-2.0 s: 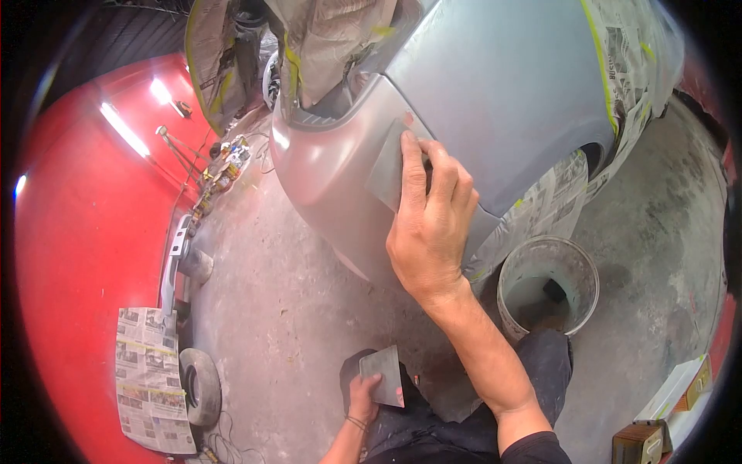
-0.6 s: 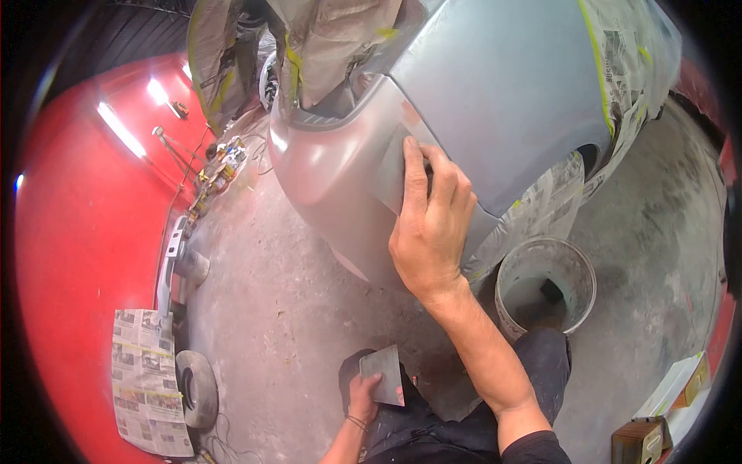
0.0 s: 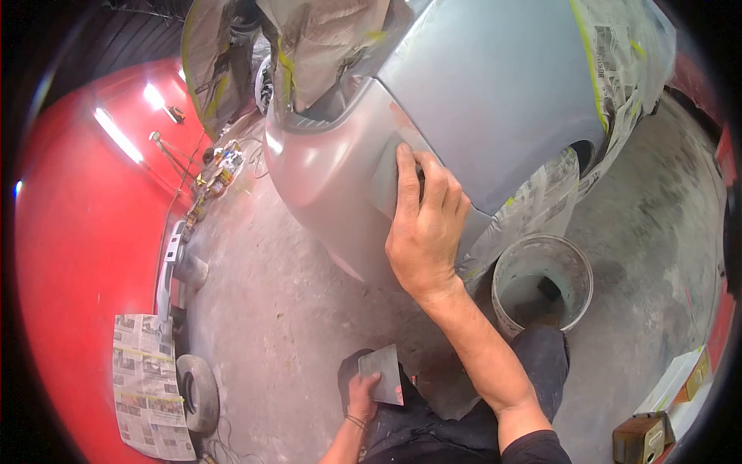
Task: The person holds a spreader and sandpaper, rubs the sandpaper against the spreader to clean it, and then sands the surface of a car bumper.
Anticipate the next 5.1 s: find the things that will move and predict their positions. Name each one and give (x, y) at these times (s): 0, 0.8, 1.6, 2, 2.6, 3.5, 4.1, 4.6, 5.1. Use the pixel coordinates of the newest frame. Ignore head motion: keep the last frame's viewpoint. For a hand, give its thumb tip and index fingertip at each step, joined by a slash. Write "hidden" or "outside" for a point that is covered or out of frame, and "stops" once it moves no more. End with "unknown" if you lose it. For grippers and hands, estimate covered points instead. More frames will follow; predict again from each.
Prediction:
large gray metal spreader: (381, 374) (379, 374) (377, 374) (377, 373) (379, 373) (381, 313) (326, 308) (384, 375) (385, 374)
small thin gray sheet (sandpaper or spreader): (391, 177) (396, 162) (387, 151) (386, 154) (381, 180) (401, 357) (415, 328) (473, 241) (412, 134)
left hand: (375, 375)/(379, 369) (373, 375)/(376, 369) (371, 376)/(375, 370) (371, 374)/(375, 368) (373, 374)/(377, 367) (372, 312)/(375, 296) (323, 316)/(321, 300) (378, 377)/(377, 367) (381, 376)/(381, 368)
right hand: (417, 195)/(413, 146) (417, 186)/(415, 134) (403, 172)/(400, 124) (406, 178)/(400, 126) (410, 198)/(398, 149) (395, 390)/(401, 344) (419, 357)/(403, 338) (523, 222)/(478, 195) (403, 160)/(388, 133)

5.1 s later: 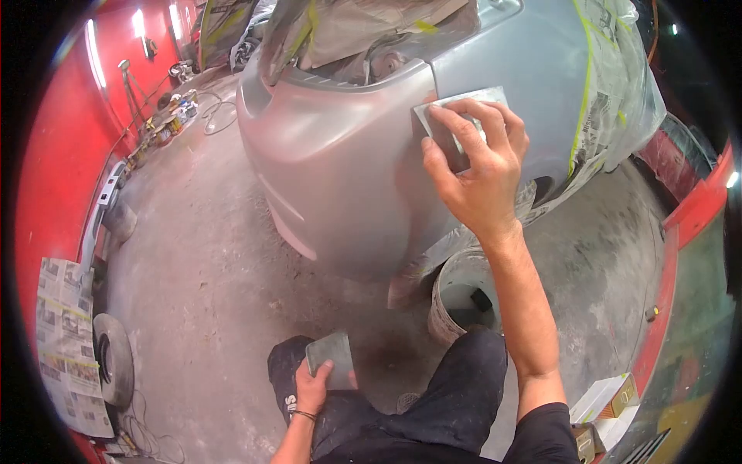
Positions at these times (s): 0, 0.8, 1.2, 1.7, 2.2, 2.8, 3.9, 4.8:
large gray metal spreader: (332, 360) (332, 359) (332, 360) (332, 358) (331, 358) (331, 358) (335, 345) (333, 365)
small thin gray sheet (sandpaper or spreader): (458, 125) (451, 122) (450, 122) (452, 109) (454, 112) (456, 153) (444, 216) (502, 200)
left hand: (328, 362)/(327, 354) (330, 361)/(329, 354) (328, 361)/(328, 353) (328, 359)/(328, 352) (327, 359)/(327, 351) (327, 360)/(326, 352) (326, 347)/(324, 333) (325, 365)/(327, 351)
right hand: (437, 144)/(439, 116) (437, 141)/(434, 115) (437, 142)/(433, 116) (436, 129)/(432, 104) (441, 131)/(436, 105) (440, 171)/(437, 149) (433, 250)/(428, 216) (491, 211)/(506, 181)

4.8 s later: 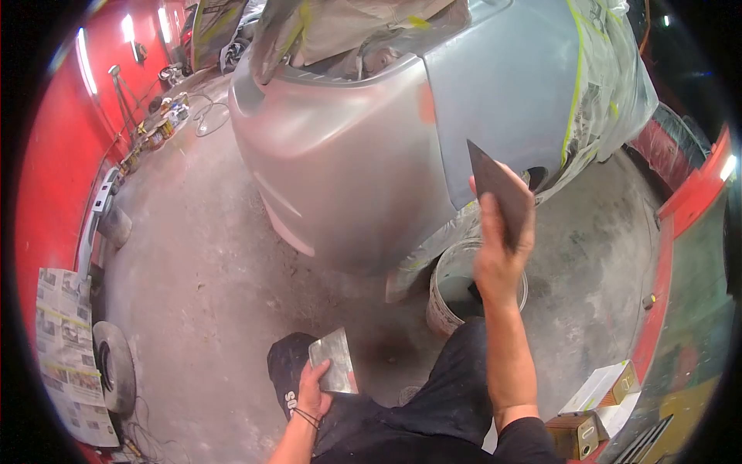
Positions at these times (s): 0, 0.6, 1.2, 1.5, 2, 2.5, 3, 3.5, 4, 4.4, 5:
large gray metal spreader: (334, 361) (337, 358) (336, 360) (334, 359) (373, 322) (392, 314) (371, 340) (357, 333) (375, 343) (289, 304) (368, 339)
small thin gray sheet (sandpaper or spreader): (496, 189) (471, 83) (438, 88) (441, 110) (488, 222) (459, 289) (446, 317) (445, 313) (404, 339) (399, 340) (405, 160)
left hand: (325, 360)/(328, 346) (331, 359)/(333, 348) (328, 361)/(329, 348) (326, 361)/(328, 348) (362, 318)/(377, 303) (382, 304)/(395, 290) (365, 341)/(375, 327) (347, 335)/(355, 322) (370, 342)/(369, 325) (284, 314)/(289, 299) (368, 335)/(363, 321)
right hand: (486, 200)/(499, 170) (458, 102)/(452, 101) (423, 108)/(435, 75) (428, 131)/(440, 97) (489, 229)/(486, 205) (462, 292)/(461, 269) (452, 317)/(447, 307) (476, 305)/(450, 295) (400, 348)/(393, 329) (413, 342)/(401, 325) (407, 175)/(403, 139)

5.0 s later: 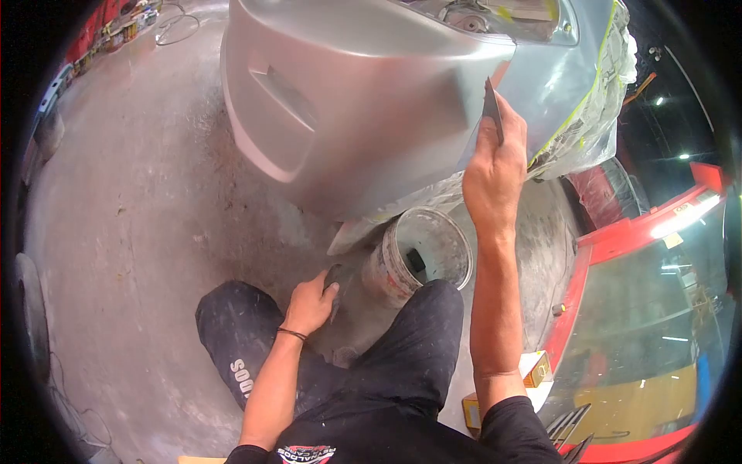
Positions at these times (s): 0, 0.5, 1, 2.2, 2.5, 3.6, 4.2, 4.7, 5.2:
large gray metal spreader: (333, 290) (331, 289) (331, 289) (331, 289) (332, 290) (317, 279) (292, 268) (274, 267) (270, 268)
small thin gray sheet (sandpaper or spreader): (492, 111) (464, 88) (480, 82) (470, 84) (482, 110) (333, 311) (369, 290) (361, 237) (364, 239)
left hand: (336, 285)/(327, 269) (333, 285)/(323, 269) (333, 288)/(324, 272) (333, 287)/(325, 274) (335, 287)/(326, 274) (312, 276)/(315, 268) (284, 263)/(283, 255) (265, 263)/(260, 255) (263, 262)/(257, 256)
right hand: (490, 124)/(496, 94) (458, 109)/(467, 79) (478, 101)/(479, 69) (473, 119)/(468, 90) (492, 122)/(489, 95) (328, 343)/(329, 309) (363, 297)/(364, 279) (355, 247)/(396, 197) (354, 249)/(386, 199)

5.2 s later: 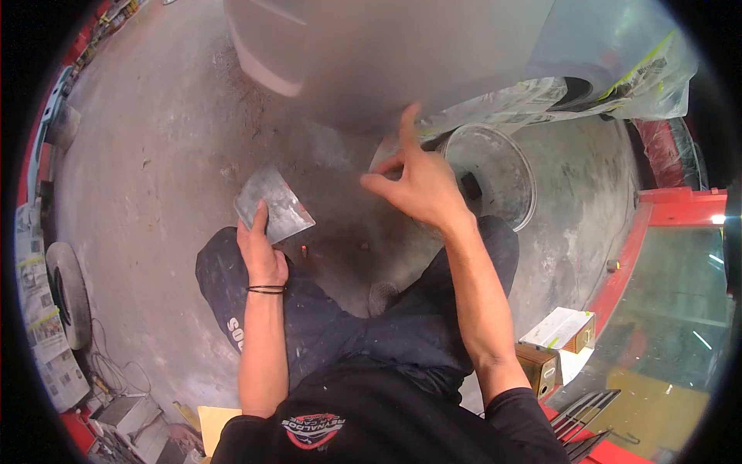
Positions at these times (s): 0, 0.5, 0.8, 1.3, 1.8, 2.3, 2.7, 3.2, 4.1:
large gray metal spreader: (274, 205) (277, 204) (284, 201) (302, 214) (212, 207) (207, 179) (202, 194) hidden hidden
small thin gray sheet (sandpaper or spreader): (390, 165) (404, 156) (391, 164) (360, 196) (231, 176) (226, 148) (228, 159) hidden hidden
left hand: (261, 200)/(259, 192) (265, 199)/(263, 189) (270, 201)/(273, 186) (284, 213)/(294, 194) (197, 216)/(202, 197) (188, 190)/(197, 181) (185, 204)/(196, 197) unknown
right hand: (373, 179)/(421, 109) (401, 176)/(437, 128) (382, 184)/(383, 163) (364, 171)/(344, 180) (310, 138)/(320, 125) (292, 216)/(303, 205) (286, 186)/(304, 180) (342, 327)/(335, 314) unknown

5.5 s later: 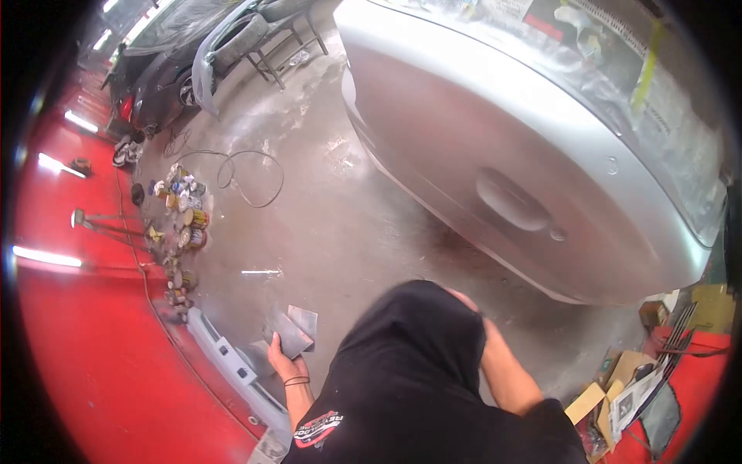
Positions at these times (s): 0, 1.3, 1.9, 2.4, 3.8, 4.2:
large gray metal spreader: (291, 334) (373, 263) (422, 266) (427, 259) (421, 217) (421, 218)
small thin gray sheet (sandpaper or spreader): (304, 321) (382, 280) (426, 278) hidden hidden hidden
left hand: (274, 334)/(276, 326) (376, 256)/(375, 257) (425, 264)/(423, 262) (430, 256)/(428, 255) (422, 213)/(421, 210) (422, 214)/(422, 211)
right hand: (442, 331)/(418, 322) (418, 311)/(414, 308) (444, 291)/(448, 289) (429, 283)/(441, 280) (461, 294)/(469, 282) (458, 293)/(466, 281)

